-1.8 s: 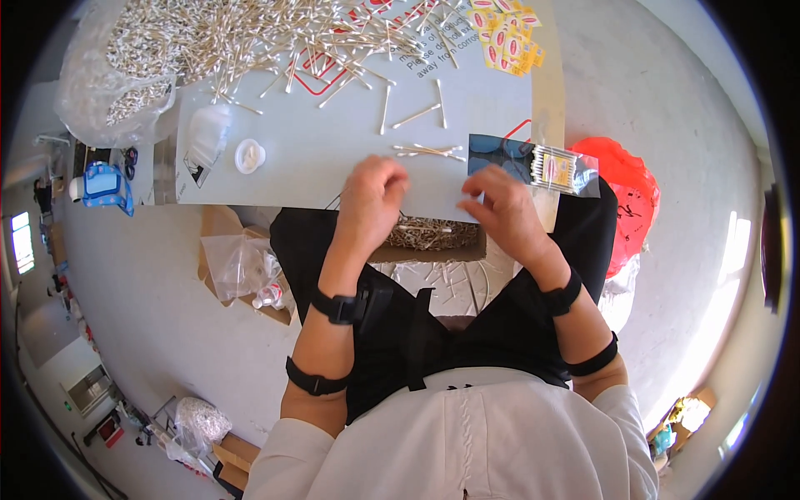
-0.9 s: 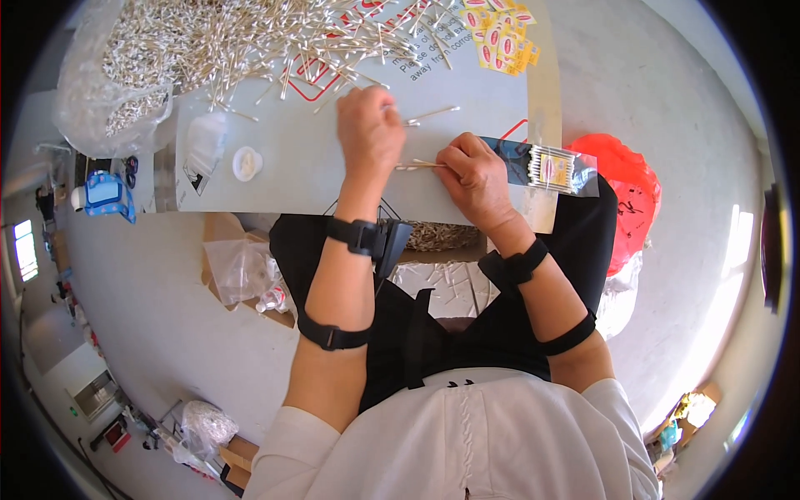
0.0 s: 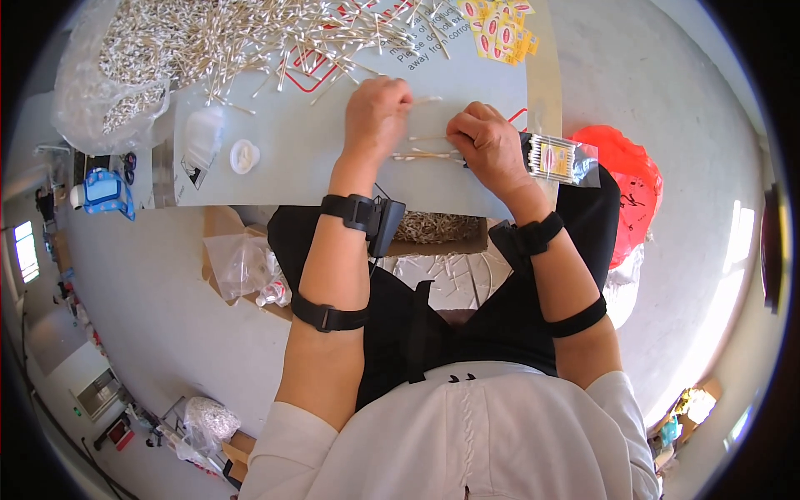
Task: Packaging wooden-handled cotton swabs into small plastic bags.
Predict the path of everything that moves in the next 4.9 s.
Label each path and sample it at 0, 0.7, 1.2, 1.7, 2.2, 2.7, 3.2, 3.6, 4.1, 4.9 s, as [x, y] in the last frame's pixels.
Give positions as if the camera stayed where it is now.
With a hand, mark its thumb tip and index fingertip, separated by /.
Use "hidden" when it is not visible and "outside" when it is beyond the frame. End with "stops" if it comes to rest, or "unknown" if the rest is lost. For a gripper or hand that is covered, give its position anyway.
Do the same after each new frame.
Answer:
row of wooden cotton swabs: [426, 155] [436, 137] [445, 137] stops
left hand: [405, 106]/[404, 104] [453, 168]/[430, 113] [395, 125]/[374, 95] [448, 148]/[432, 102] [390, 71]/[392, 42] [448, 95]/[444, 89] [391, 104]/[403, 81] [391, 101]/[394, 95] [394, 102]/[394, 97] [425, 167]/[422, 159]
right hand: [455, 134]/[457, 135] [488, 145]/[487, 131] [485, 115]/[470, 94] [509, 127]/[501, 117] [498, 135]/[492, 130] [495, 132]/[491, 127] [464, 102]/[459, 83] [463, 88]/[459, 84] [454, 95]/[456, 89] [459, 95]/[460, 90]

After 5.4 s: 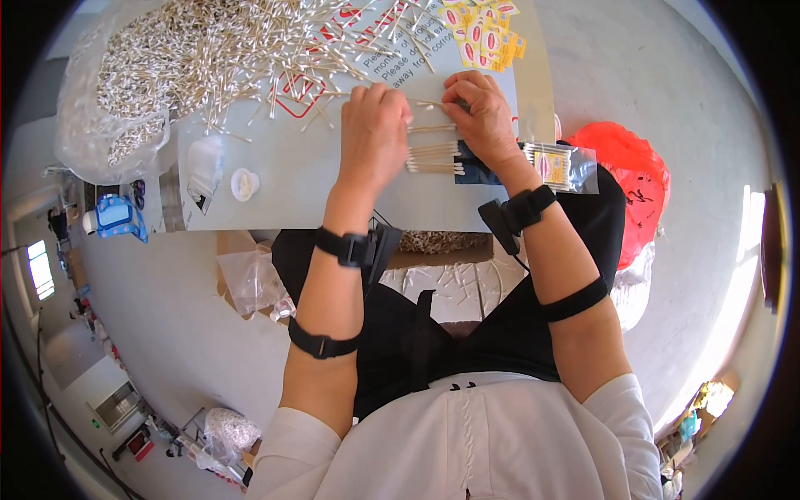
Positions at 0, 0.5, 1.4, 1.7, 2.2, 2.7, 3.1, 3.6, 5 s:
row of wooden cotton swabs: [434, 157] [434, 157] [434, 157] [434, 157] [434, 157] [444, 143] [436, 149] [436, 149] [445, 141]
single wooden cotton swab: [369, 109] [369, 109] [369, 109] [369, 109] [434, 114] hidden hidden hidden hidden
left hand: [401, 122]/[403, 119] [378, 149]/[371, 153] [384, 183]/[379, 179] [380, 168]/[383, 159] [420, 116]/[424, 103] [433, 130]/[411, 90] [385, 133]/[378, 123] [417, 107]/[418, 96] [408, 117]/[390, 88]
right hand: [447, 105]/[450, 103] [448, 112]/[449, 110] [449, 115]/[450, 114] [448, 118]/[449, 117] [461, 120]/[455, 110] [491, 118]/[482, 100] [477, 115]/[473, 104] [491, 109]/[481, 93] [494, 103]/[474, 85]

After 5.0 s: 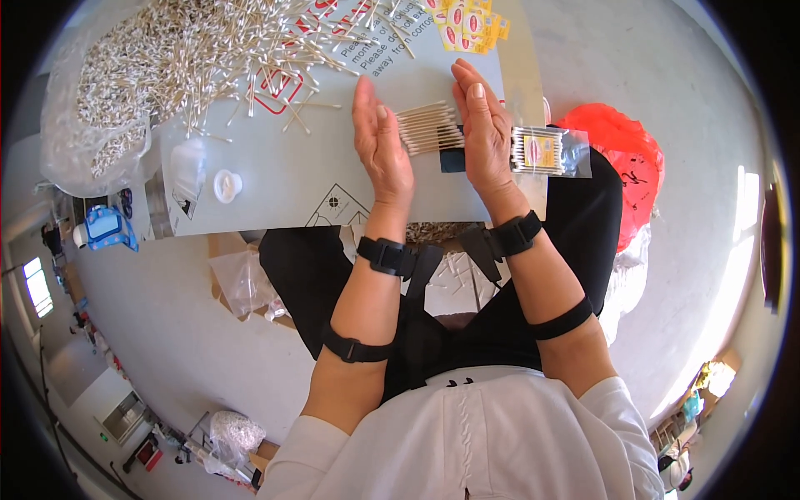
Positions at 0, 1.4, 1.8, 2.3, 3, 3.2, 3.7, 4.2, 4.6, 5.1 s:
row of wooden cotton swabs: [429, 129] [438, 141] [445, 138] stops
left hand: [388, 106]/[369, 78] [428, 144]/[388, 93] [457, 185]/[429, 122] unknown
right hand: [478, 87]/[456, 69] [488, 108]/[474, 93] [477, 158]/[476, 154] [473, 163]/[471, 159] [474, 160]/[471, 156] [475, 150]/[472, 145] [471, 148]/[468, 145] [469, 131]/[467, 127] [463, 154]/[460, 121] [466, 162]/[452, 127]

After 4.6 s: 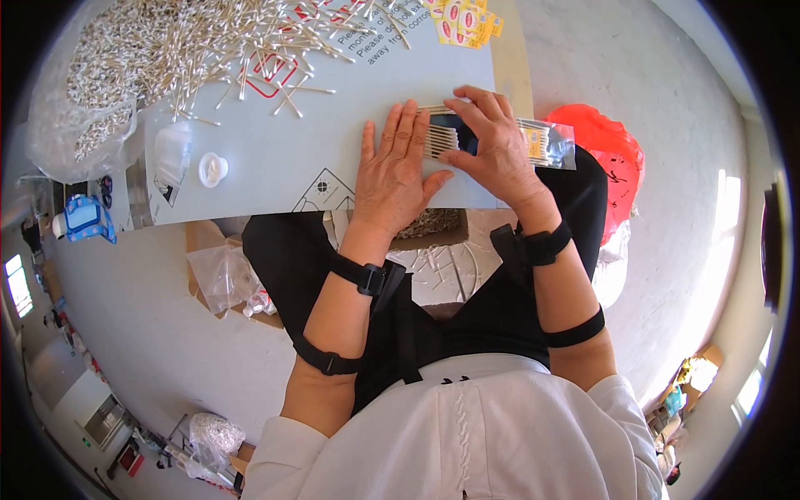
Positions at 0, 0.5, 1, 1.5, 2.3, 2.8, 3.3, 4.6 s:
row of wooden cotton swabs: [435, 134] [434, 131] [444, 136] [461, 135] [493, 138] hidden hidden hidden
clear plastic swab bag with yellow label: [542, 144] [542, 144] [542, 144] [527, 141] [522, 143] [529, 144] [538, 143] [538, 143]
right hand: [452, 144]/[451, 111] [454, 152]/[443, 117] [466, 158]/[456, 127] [504, 151]/[525, 108] [511, 147]/[533, 109] [548, 120]/[530, 105] [578, 131]/[572, 121] [420, 137]/[425, 133]

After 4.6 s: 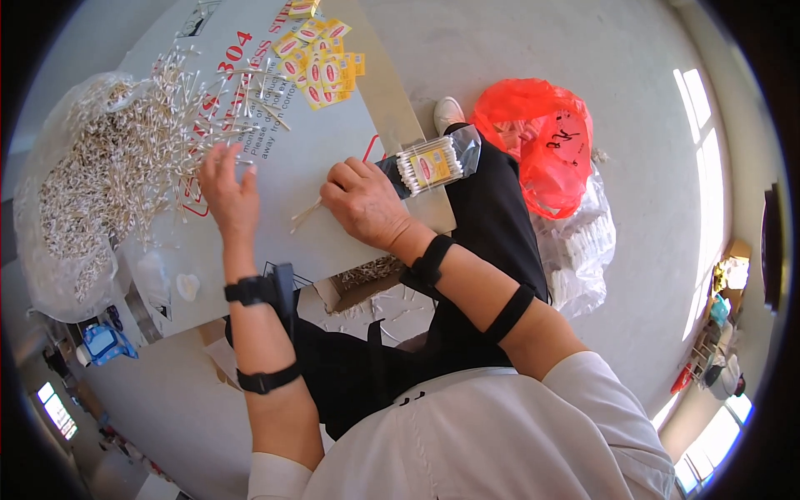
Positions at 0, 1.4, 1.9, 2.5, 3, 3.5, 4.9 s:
row of wooden cotton swabs: [309, 214] [307, 207] [307, 207] [307, 207] [307, 207] [307, 207] [322, 189]
left hand: [250, 167]/[240, 148] [261, 182]/[252, 172] [281, 188]/[279, 174] [280, 183]/[270, 184] [280, 165]/[281, 158] [297, 202]/[294, 194] [302, 187]/[288, 171]
right hand: [334, 201]/[335, 197] [310, 157]/[313, 153] [327, 152]/[329, 150] [324, 159]/[327, 154] [317, 168]/[319, 166] [320, 167]/[319, 163] [345, 157]/[341, 152]

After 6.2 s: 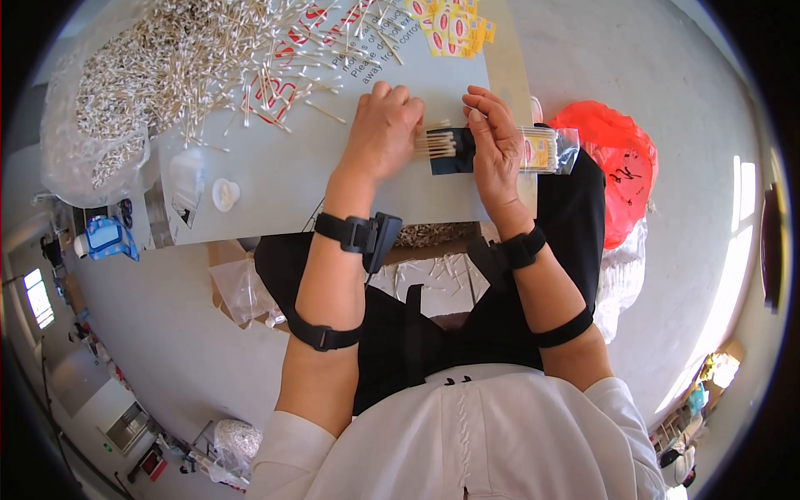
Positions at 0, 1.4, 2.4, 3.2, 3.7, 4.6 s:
left hand: [410, 125]/[411, 124] [366, 110]/[367, 103] [408, 90]/[407, 87] [347, 124]/[341, 119] [359, 133]/[353, 133] [342, 120]/[340, 118]
right hand: [470, 114]/[464, 104] [475, 122]/[464, 106] [479, 117]/[465, 102] [481, 117]/[465, 102] [419, 114]/[418, 100] [419, 115]/[423, 113]

